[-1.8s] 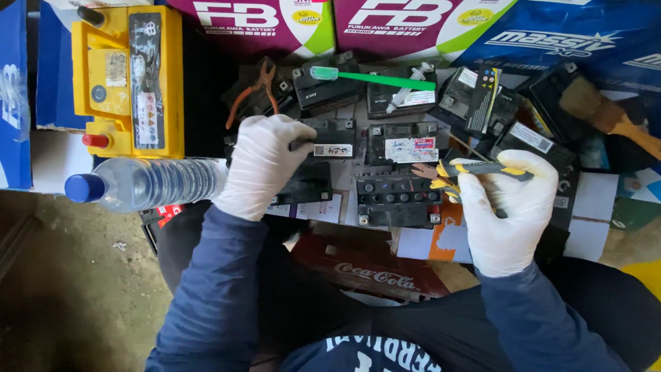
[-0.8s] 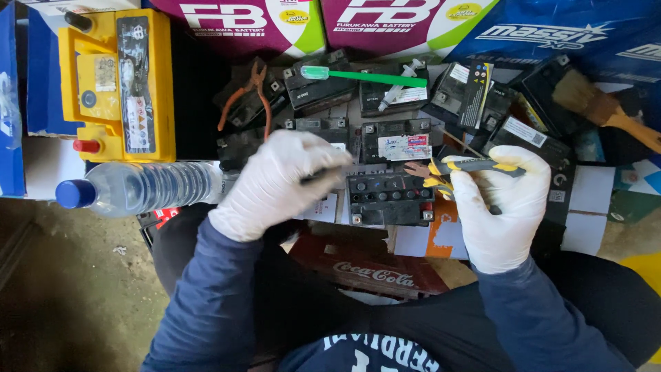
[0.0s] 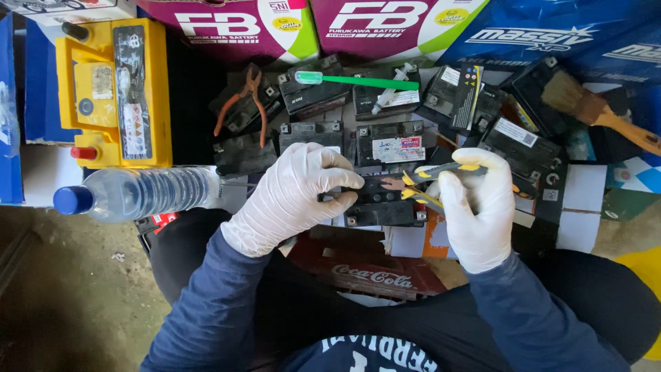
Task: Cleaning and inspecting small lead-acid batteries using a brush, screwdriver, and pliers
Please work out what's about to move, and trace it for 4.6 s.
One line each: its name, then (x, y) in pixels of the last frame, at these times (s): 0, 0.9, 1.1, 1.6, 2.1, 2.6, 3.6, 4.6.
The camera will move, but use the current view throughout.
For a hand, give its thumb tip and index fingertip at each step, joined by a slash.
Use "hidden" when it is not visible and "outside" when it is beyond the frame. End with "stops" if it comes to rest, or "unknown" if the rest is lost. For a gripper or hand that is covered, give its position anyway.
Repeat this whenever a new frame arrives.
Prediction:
yellow and grey handled pliers: (429, 183) (429, 185) (430, 186) (432, 186) (430, 192) (422, 193) stops
left hand: (356, 190)/(360, 184) (288, 143)/(288, 137) (296, 146)/(293, 141) (292, 151)/(296, 137) (352, 186)/(361, 160) (360, 197)/(375, 170) (367, 197)/(380, 174) (376, 198)/(383, 170)
right hand: (443, 171)/(454, 154) (464, 169)/(454, 153) (464, 169)/(454, 153) (464, 169)/(453, 154) (471, 172)/(453, 160) (442, 185)/(436, 157) (432, 192)/(441, 172) (422, 193)/(438, 177)

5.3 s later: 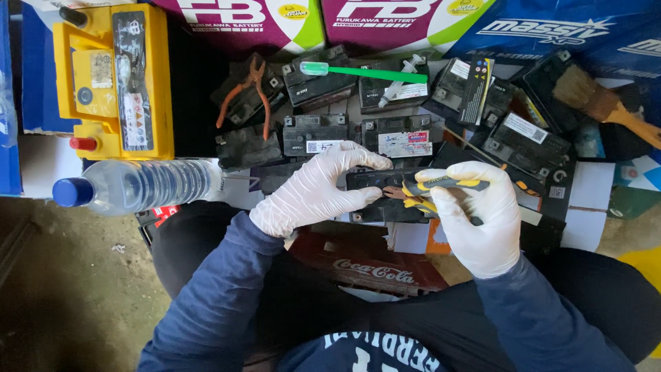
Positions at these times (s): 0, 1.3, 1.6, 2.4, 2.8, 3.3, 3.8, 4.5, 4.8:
yellow and grey handled pliers: (428, 192) (432, 189) (428, 188) (455, 176) (458, 176) (450, 180) (441, 193) (444, 191) (445, 186)
left hand: (377, 196)/(383, 167) (383, 186)/(385, 177) (383, 186)/(384, 174) (295, 143)/(298, 127) (292, 149)/(297, 126) (323, 144)/(320, 109) (391, 221)/(403, 169) (384, 193)/(401, 157) (384, 193)/(401, 157)
right hand: (425, 188)/(441, 169) (445, 182)/(466, 167) (440, 179)/(465, 166) (478, 176)/(503, 163) (480, 175)/(506, 164) (460, 178)/(478, 156) (446, 192)/(451, 171) (459, 181)/(464, 167) (466, 175)/(471, 162)

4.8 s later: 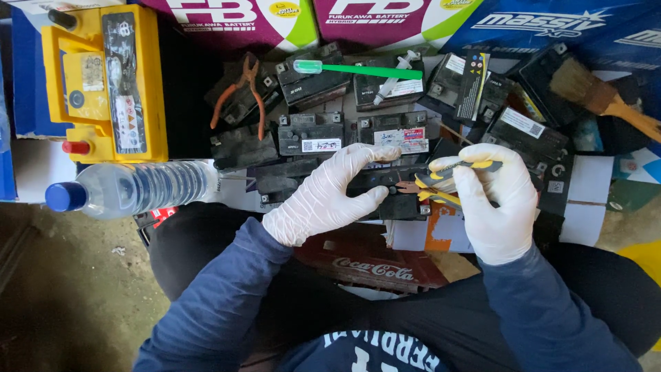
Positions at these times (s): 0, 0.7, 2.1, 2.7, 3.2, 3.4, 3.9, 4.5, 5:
yellow and grey handled pliers: (441, 183) (441, 183) (439, 181) (441, 179) (444, 180) (445, 181) (452, 177) (454, 193) (453, 179)
left hand: (379, 191)/(396, 154) (380, 191)/(396, 153) (390, 182)/(390, 174) (348, 145)/(346, 134) (323, 150)/(319, 139) (322, 148)/(318, 141) (336, 149)/(326, 96) (392, 223)/(401, 164) (391, 222)/(401, 164)
right hand: (462, 171)/(466, 157) (463, 171)/(467, 159) (456, 161)/(464, 156) (486, 159)/(477, 152) (495, 161)/(482, 149) (493, 163)/(482, 150) (477, 165)/(490, 149) (451, 195)/(450, 174) (469, 163)/(476, 149)

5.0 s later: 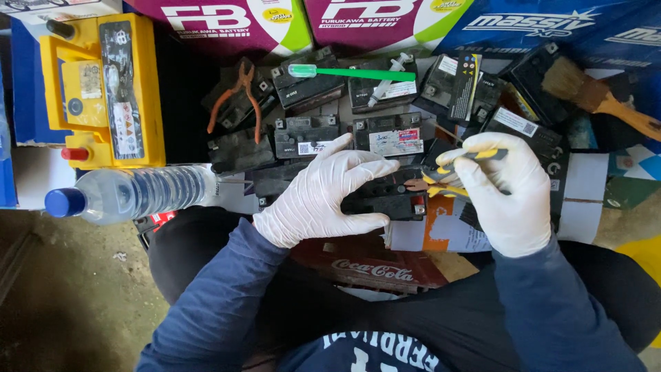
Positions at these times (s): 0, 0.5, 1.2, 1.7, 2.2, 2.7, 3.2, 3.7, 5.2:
yellow and grey handled pliers: (446, 178) (448, 182) (448, 179) (440, 199) (439, 175) (436, 182) (429, 184) (428, 183) (443, 174)
left hand: (386, 222)/(394, 164) (387, 223)/(394, 164) (389, 222)/(394, 178) (387, 225)/(393, 172) (387, 223)/(391, 172) (376, 205)/(377, 172) (380, 199)/(380, 190) (379, 189)/(373, 193) (301, 132)/(327, 115)
right hand: (462, 162)/(468, 148) (454, 177)/(457, 160) (459, 170)/(468, 153) (435, 201)/(434, 187) (456, 161)/(465, 147) (451, 172)/(462, 157) (443, 174)/(454, 160) (450, 170)/(461, 157) (468, 160)/(480, 149)

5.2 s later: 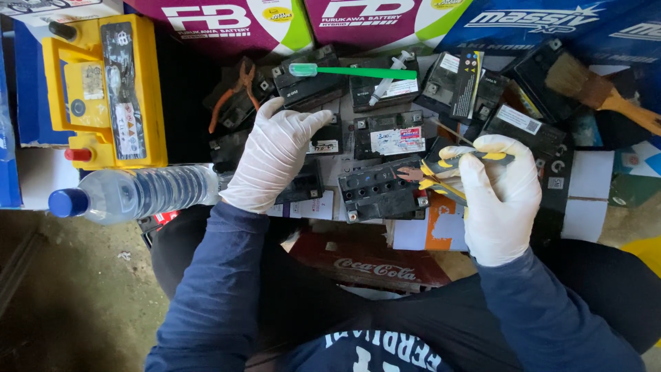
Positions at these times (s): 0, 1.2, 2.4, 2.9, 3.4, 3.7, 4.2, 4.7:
yellow and grey handled pliers: (444, 174) (446, 173) (449, 172) (451, 170) (451, 170) (450, 170) (450, 171) (460, 173)
left hand: (301, 132)/(328, 114) (291, 138)/(329, 108) (301, 141)/(334, 111) (294, 129)/(317, 105) (295, 143)/(324, 117) (298, 145)/(331, 120) (307, 148)/(338, 123) (376, 203)/(375, 146)

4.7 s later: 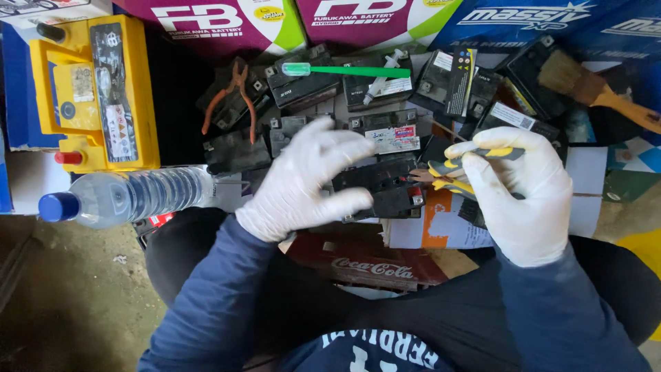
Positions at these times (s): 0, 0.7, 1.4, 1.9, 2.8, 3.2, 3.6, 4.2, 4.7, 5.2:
yellow and grey handled pliers: (454, 172) (427, 183) (446, 159) (424, 188) (414, 170) (440, 156) (446, 160) (444, 163) (429, 192) (449, 168)
left hand: (371, 202)/(370, 146) (387, 221)/(392, 149) (382, 221)/(381, 130) (383, 222)/(380, 132) (384, 221)/(379, 132) (381, 222)/(383, 133) (379, 221)/(382, 135) (380, 222)/(388, 135) stops
right hand: (468, 157)/(480, 144) (417, 184)/(405, 158) (452, 145)/(454, 125) (416, 191)/(401, 167) (406, 186)/(384, 187) (437, 154)/(420, 142) (453, 156)/(449, 143) (446, 149)/(440, 128) (415, 193)/(403, 175) (456, 153)/(453, 136)

